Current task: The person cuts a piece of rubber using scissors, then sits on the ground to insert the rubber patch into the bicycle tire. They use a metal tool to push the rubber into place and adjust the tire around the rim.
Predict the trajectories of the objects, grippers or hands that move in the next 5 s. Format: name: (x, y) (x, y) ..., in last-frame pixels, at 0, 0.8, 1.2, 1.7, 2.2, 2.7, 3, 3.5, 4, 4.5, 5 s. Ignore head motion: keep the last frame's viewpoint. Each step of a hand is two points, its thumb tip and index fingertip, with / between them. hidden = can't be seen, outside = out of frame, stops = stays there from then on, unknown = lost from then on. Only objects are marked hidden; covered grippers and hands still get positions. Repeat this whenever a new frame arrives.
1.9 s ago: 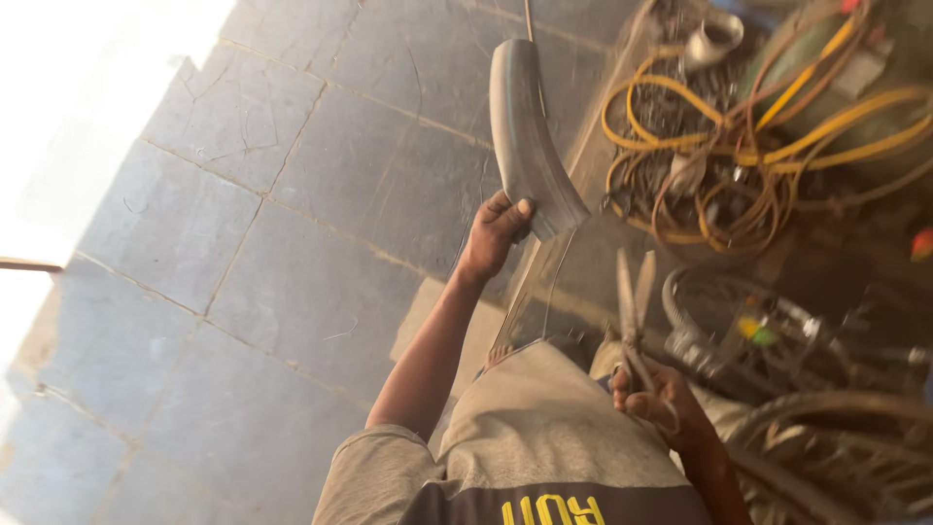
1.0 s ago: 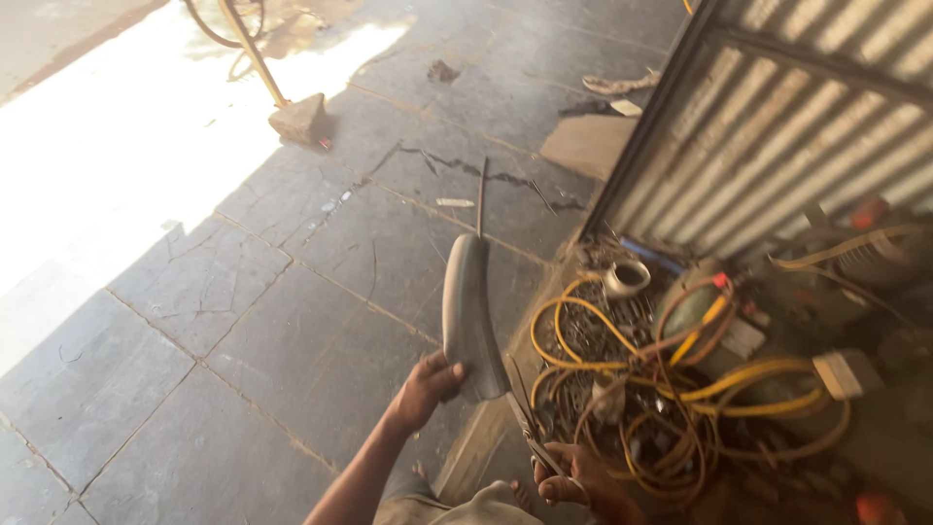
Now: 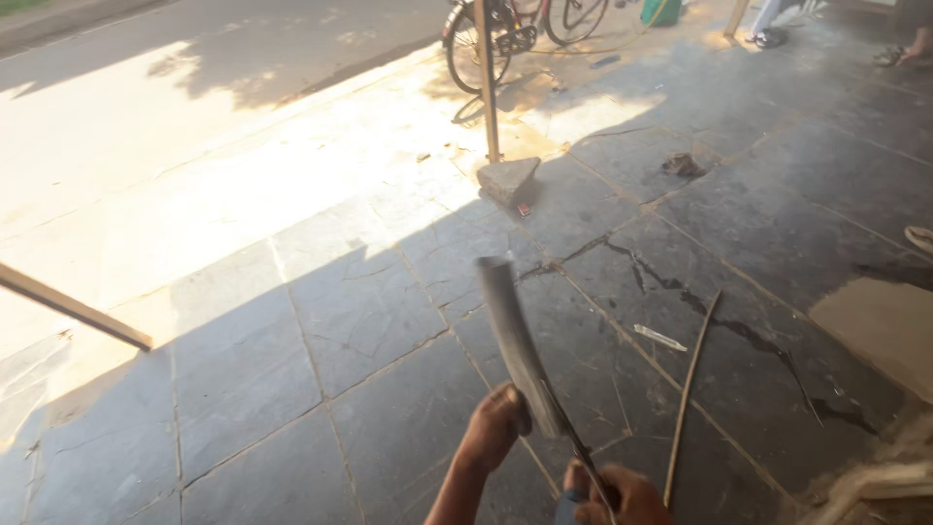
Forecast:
grey rubber piece: (518, 347) (565, 135) (593, 71) (575, 16) outside outside outside outside outside outside outside
metal scissors: (586, 459) (591, 193) (605, 95) (593, 31) outside outside outside outside outside outside outside
left hand: (513, 380)/(525, 386) (567, 134)/(566, 142) (592, 79)/(593, 86) (574, 22)/(574, 25) outside/(597, 7) outside outside outside outside outside outside
right hand: (578, 501)/(596, 496) (586, 191)/(582, 208) (617, 101)/(597, 116) (601, 29)/(596, 44) outside outside outside outside outside outside outside

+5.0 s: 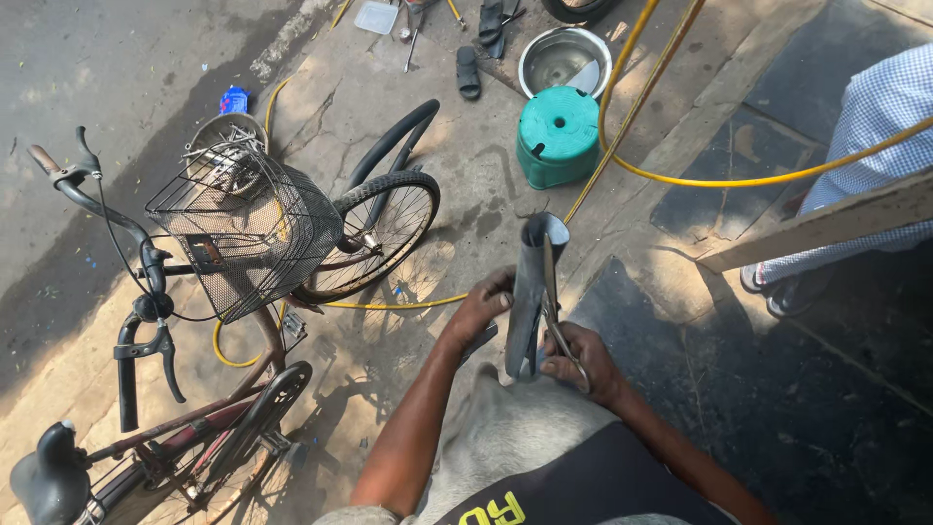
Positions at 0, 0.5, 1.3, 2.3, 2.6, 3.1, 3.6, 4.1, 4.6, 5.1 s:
grey rubber piece: (531, 292) (473, 166) (424, 6) outside outside outside outside outside outside outside
metal scissors: (551, 309) (520, 182) outside outside outside outside outside outside outside outside
left hand: (509, 301)/(524, 272) (461, 146)/(465, 156) (418, 3)/(424, 26) outside outside outside outside outside outside outside
right hand: (542, 368)/(548, 352) (518, 193)/(526, 214) outside outside outside outside outside outside outside outside

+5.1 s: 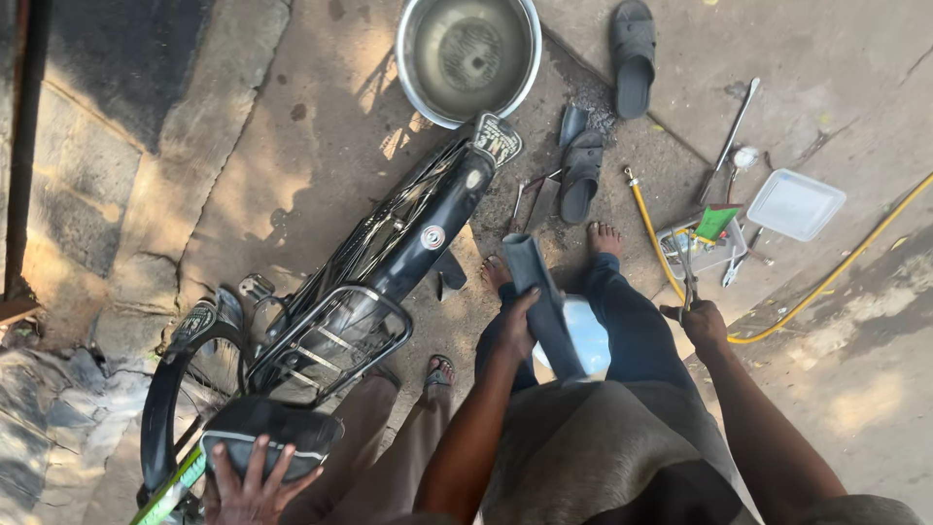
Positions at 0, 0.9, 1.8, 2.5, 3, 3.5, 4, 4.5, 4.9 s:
grey rubber piece: (542, 306) (577, 314) hidden hidden (549, 304) (530, 230) (529, 217) (540, 246) (530, 229)
metal scissors: (690, 289) (663, 168) (657, 161) stops
left hand: (535, 292)/(547, 288) (570, 327)/(566, 325) (577, 310)/(576, 299) (564, 283)/(559, 274) (529, 305)/(526, 295) (514, 231)/(515, 213) (519, 222)/(517, 206) (510, 256)/(523, 230) (510, 231)/(508, 218)
right hand: (662, 309)/(686, 327) (598, 223)/(606, 224) (635, 238)/(633, 199) (630, 224)/(631, 187) (611, 168)/(607, 135) (550, 252)/(543, 226) (554, 221)/(547, 211) (568, 223)/(548, 234) (553, 249)/(538, 214)

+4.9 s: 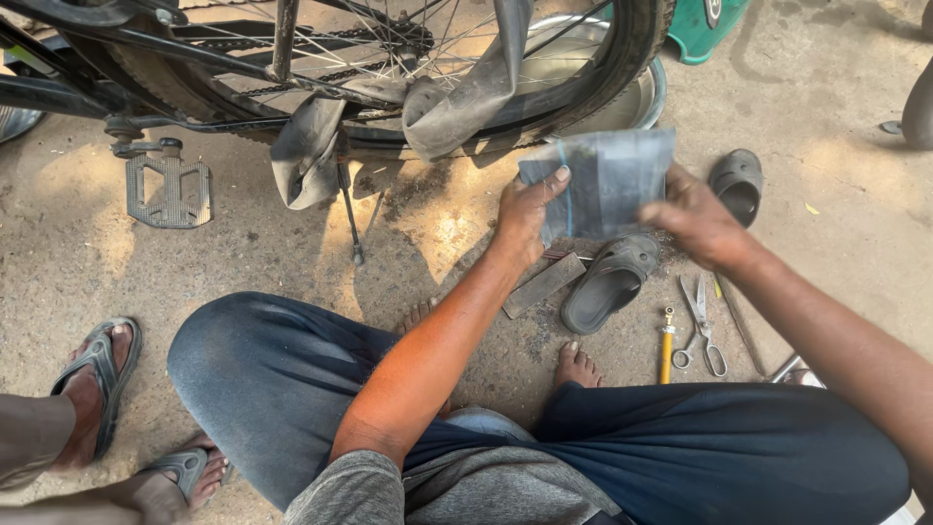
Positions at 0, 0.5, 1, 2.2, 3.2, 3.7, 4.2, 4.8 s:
grey rubber piece: (601, 184) (610, 213) (616, 208) (592, 243) (627, 234) (612, 246) (617, 250) (615, 255)
bicycle inner tube: (459, 105) (459, 105) (459, 105) (459, 105) (459, 105) (457, 122) (476, 128) (456, 128)
left hand: (564, 174)/(560, 175) (560, 152)/(596, 169) (570, 149)/(583, 162) (617, 212)/(626, 215) (549, 147)/(546, 110) (498, 173)/(490, 127) (488, 131)/(486, 147) (504, 187)/(499, 187)
right hand: (646, 200)/(633, 162) (622, 209)/(599, 194) (618, 208)/(612, 187) (607, 246)/(590, 216) (656, 239)/(650, 228) (637, 248)/(634, 236) (637, 253)/(634, 244) (638, 254)/(637, 248)

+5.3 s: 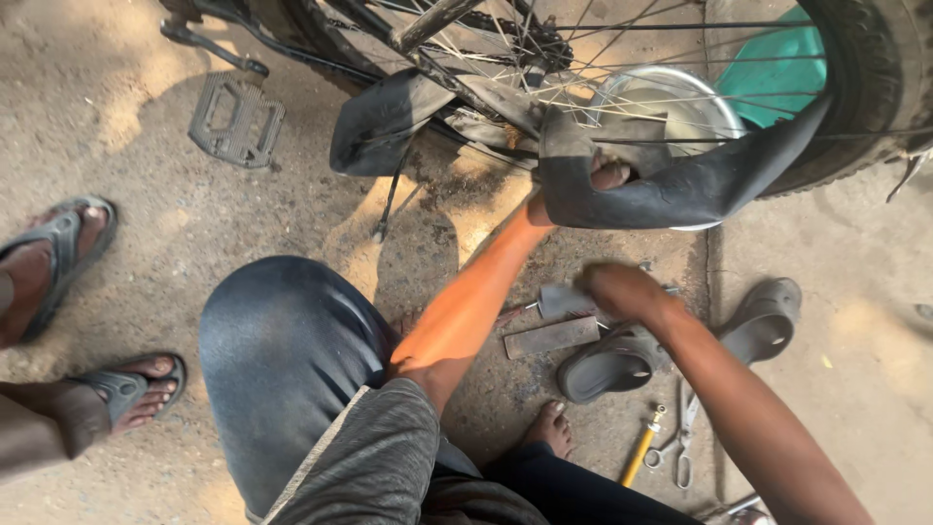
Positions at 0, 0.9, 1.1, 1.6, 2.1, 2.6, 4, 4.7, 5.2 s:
bicycle inner tube: (598, 197) (609, 205) (602, 214) (575, 213) (539, 186) (476, 144) (478, 168) (448, 163) (475, 172)
left hand: (618, 164)/(617, 163) (587, 204)/(580, 200) (579, 211)/(573, 206) (564, 208)/(558, 202) (555, 184)/(551, 174) (567, 159)/(565, 147) (581, 189)/(583, 176) (560, 175)/(573, 175) (594, 185)/(603, 178)
right hand: (596, 293)/(583, 291) (627, 177)/(636, 162) (616, 194)/(625, 177) (581, 194)/(591, 175) (575, 206)/(588, 186) (573, 228)/(583, 205) (583, 221)/(594, 192) (588, 248)/(596, 221) (580, 244)/(593, 221)

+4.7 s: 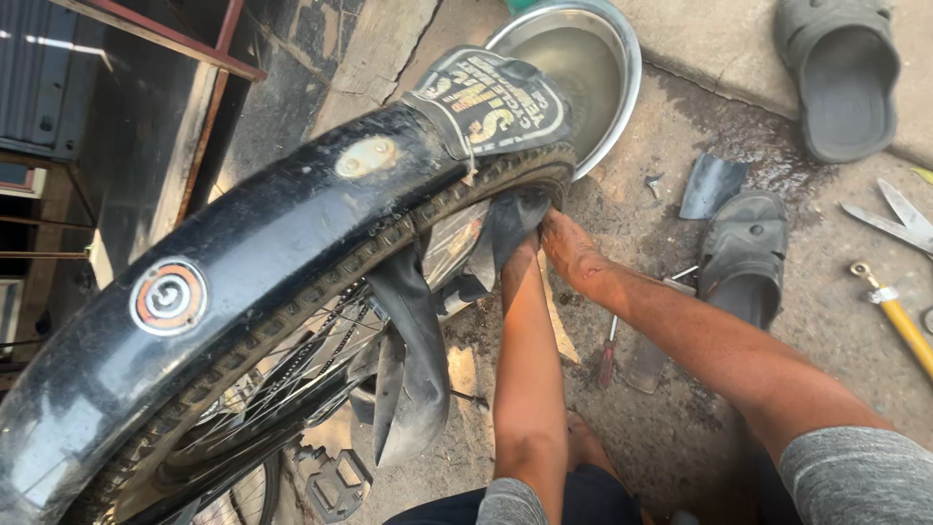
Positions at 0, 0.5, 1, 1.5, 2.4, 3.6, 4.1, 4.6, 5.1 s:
bicycle inner tube: (417, 365) (422, 362) (464, 329) (503, 311) (517, 297) (427, 302) (412, 343) (376, 352) (376, 352)
left hand: (500, 237)/(509, 219) (512, 224)/(514, 206) (526, 266)/(505, 240) (537, 241)/(507, 228) (614, 188)/(558, 161) (352, 405)/(352, 402) (427, 339)/(428, 334) (590, 203)/(547, 181) (567, 208)/(539, 183)
right hand: (569, 257)/(551, 232) (560, 264)/(550, 235) (564, 257)/(559, 233) (562, 256)/(555, 229) (599, 195)/(560, 185) (570, 195)/(572, 173) (581, 197)/(587, 182) (577, 210)/(557, 186) (571, 236)/(540, 220)

